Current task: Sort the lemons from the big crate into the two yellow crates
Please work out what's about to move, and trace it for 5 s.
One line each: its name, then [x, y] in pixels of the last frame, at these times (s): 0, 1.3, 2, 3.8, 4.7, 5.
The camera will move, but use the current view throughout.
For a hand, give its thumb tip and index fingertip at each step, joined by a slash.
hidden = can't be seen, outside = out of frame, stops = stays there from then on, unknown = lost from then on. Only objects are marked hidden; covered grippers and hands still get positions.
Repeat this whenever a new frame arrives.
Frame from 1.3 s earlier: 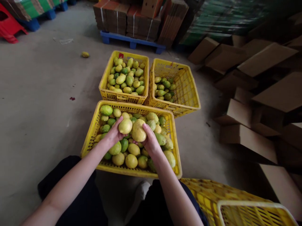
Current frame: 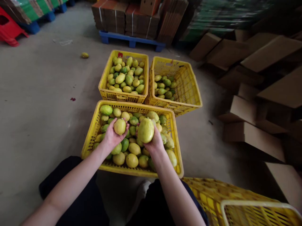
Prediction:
large oval yellow lemon: [145, 131] [142, 125] [139, 130] [143, 137] [150, 150] [150, 150]
large bumpy pale green lemon: hidden hidden hidden hidden [148, 125] [148, 118]
right hand: [148, 119]/[144, 120] [147, 124]/[143, 120] [141, 119]/[135, 120] [144, 123]/[142, 125] [144, 131]/[149, 122] [141, 126]/[148, 115]

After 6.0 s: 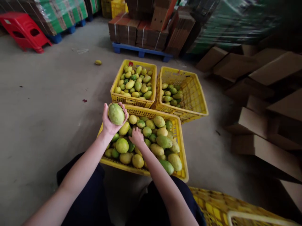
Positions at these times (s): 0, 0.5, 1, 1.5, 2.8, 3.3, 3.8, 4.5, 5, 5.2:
large bumpy pale green lemon: [116, 114] [122, 119] [128, 125] [128, 126] [128, 127] [154, 120] [148, 121] [147, 125] [147, 127] [147, 128]
smooth bright green lemon: hidden [132, 129] [155, 127] [146, 130] hidden [129, 111] [133, 116] [131, 121] [126, 120] [130, 122]
left hand: [106, 102]/[120, 104] [120, 105]/[127, 112] [127, 114]/[133, 116] [129, 114]/[132, 118] unknown
right hand: [129, 137]/[130, 130] [130, 132]/[134, 126] [162, 123]/[153, 118] [150, 119]/[146, 122] [119, 133]/[128, 120] [146, 122]/[158, 112] [145, 126]/[149, 115] [150, 117]/[144, 119] [152, 117]/[148, 118] [151, 118]/[148, 120]

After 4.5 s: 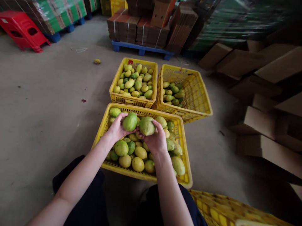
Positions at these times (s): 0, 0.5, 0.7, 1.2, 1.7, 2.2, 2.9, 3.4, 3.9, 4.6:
large bumpy pale green lemon: [147, 126] [147, 129] [147, 130] [147, 129] [152, 129] [150, 128] [151, 125] [151, 126] [148, 125] [151, 121]
smooth bright green lemon: [130, 122] [125, 122] [129, 124] [125, 123] [126, 124] [129, 124] [131, 122] [129, 119] [131, 117] [133, 116]
left hand: [128, 113]/[135, 114] [125, 108]/[129, 115] [130, 111]/[132, 114] [126, 113]/[128, 115] [124, 115]/[133, 115] [129, 115]/[134, 115] [128, 118]/[133, 114] [126, 117]/[136, 117] [129, 115]/[135, 114] [139, 125]/[133, 113]
right hand: [151, 118]/[144, 120] [152, 118]/[148, 120] [152, 119]/[149, 121] [152, 118]/[150, 120] [157, 119]/[152, 120] [156, 120]/[151, 118] [158, 121]/[152, 117] [157, 122]/[148, 120] [153, 120]/[150, 120] [146, 125]/[154, 117]

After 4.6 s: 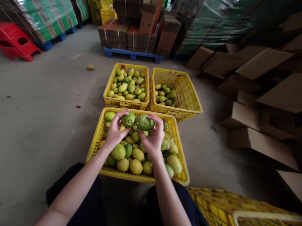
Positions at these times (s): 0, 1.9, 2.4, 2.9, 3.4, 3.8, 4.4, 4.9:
large bumpy pale green lemon: [144, 122] [158, 121] [136, 128] [177, 82] [167, 89] stops
smooth bright green lemon: [128, 119] [125, 94] stops
small dark green lemon: hidden hidden hidden hidden [110, 142] [110, 142] [111, 141] [126, 114]
long ridged yellow-green lemon: hidden [121, 134] [121, 134] [121, 134] [121, 134] [121, 133] [148, 140] [146, 133]
left hand: [133, 127]/[127, 115] [127, 91]/[130, 97] [116, 135]/[120, 132] [114, 135]/[117, 133] [114, 135]/[115, 134] [105, 135]/[111, 129] [107, 143]/[116, 140] [130, 121]/[127, 109]
right hand: [140, 126]/[147, 118] [179, 119]/[168, 118] [138, 126]/[137, 129] [165, 98]/[168, 100] [134, 132]/[131, 128] [125, 138]/[121, 133] [147, 137]/[146, 135] [145, 133]/[146, 128]

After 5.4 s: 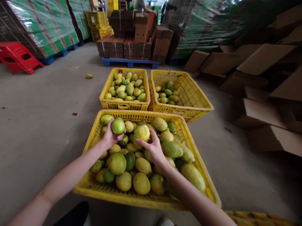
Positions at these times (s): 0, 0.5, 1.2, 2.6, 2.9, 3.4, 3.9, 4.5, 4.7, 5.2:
small dark green lemon: [118, 126] [124, 126] [132, 129] [131, 133] [127, 133] [127, 131] [128, 132] [130, 131] [130, 130] [132, 130]
long ridged yellow-green lemon: [142, 135] [144, 133] [143, 137] [144, 142] [140, 143] [143, 141] [145, 136] [145, 137] [147, 134] [146, 135]
left hand: [115, 115]/[124, 126] [119, 117]/[129, 126] [130, 138]/[130, 122] [129, 140]/[135, 126] [133, 138]/[129, 130] [124, 122]/[132, 133] [126, 123]/[133, 134] [132, 131]/[131, 126] [134, 139]/[128, 123] [132, 140]/[126, 124]
right hand: [135, 138]/[142, 131] [145, 133]/[146, 132] [133, 144]/[146, 135] [142, 132]/[139, 135] [138, 135]/[136, 137] [144, 132]/[137, 133] [146, 128]/[138, 133] [147, 130]/[145, 131] [141, 139]/[155, 128] [141, 139]/[150, 130]

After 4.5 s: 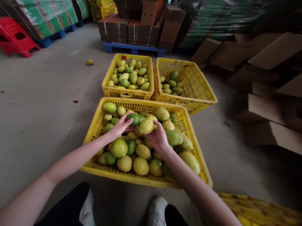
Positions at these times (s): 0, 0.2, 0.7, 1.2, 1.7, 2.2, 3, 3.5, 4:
small dark green lemon: [133, 119] [133, 118] [136, 118] [128, 127] [127, 124] [123, 123] stops
long ridged yellow-green lemon: [148, 125] [151, 121] [150, 122] [147, 129] [147, 130] [148, 129] [146, 132] [150, 130] [152, 130]
left hand: [135, 118]/[134, 114] [138, 126]/[132, 111] [135, 126]/[130, 111] [132, 118]/[134, 117] [126, 111]/[131, 115] [123, 115]/[128, 113] [124, 114]/[130, 115] [119, 116]/[125, 111] [121, 115]/[124, 112]
right hand: [151, 118]/[148, 119] [145, 126]/[159, 116] [144, 126]/[154, 118] [146, 121]/[144, 122] [148, 119]/[144, 122] [149, 118]/[146, 119] [146, 120]/[141, 124] [153, 119]/[148, 118] [155, 115]/[149, 117]

